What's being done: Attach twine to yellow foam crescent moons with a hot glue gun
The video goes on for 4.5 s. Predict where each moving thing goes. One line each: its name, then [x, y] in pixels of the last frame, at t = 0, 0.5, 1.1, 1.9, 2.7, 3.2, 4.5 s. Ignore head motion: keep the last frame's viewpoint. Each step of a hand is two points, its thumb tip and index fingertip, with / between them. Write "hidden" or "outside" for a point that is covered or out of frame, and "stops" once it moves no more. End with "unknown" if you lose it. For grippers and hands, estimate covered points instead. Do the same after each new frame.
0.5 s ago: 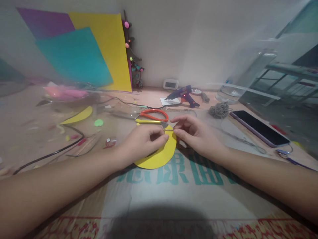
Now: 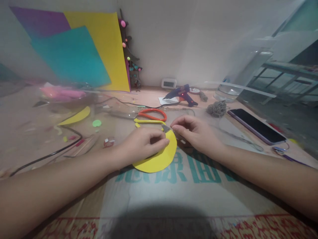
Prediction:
yellow foam crescent with gray twine tip: [164, 158] [165, 159] [167, 165] [167, 164] [171, 165] [168, 152] [171, 154]
left hand: [167, 141]/[157, 149] [168, 143]/[157, 150] [170, 149]/[163, 154] [166, 132]/[163, 135] [167, 132]/[163, 135] [161, 121]/[158, 125] [163, 122]/[160, 122]
right hand: [172, 125]/[172, 127] [172, 126]/[170, 128] [169, 134]/[173, 138] [169, 131]/[171, 136] [171, 128]/[170, 128] [172, 128]/[176, 136] [174, 126]/[177, 134]

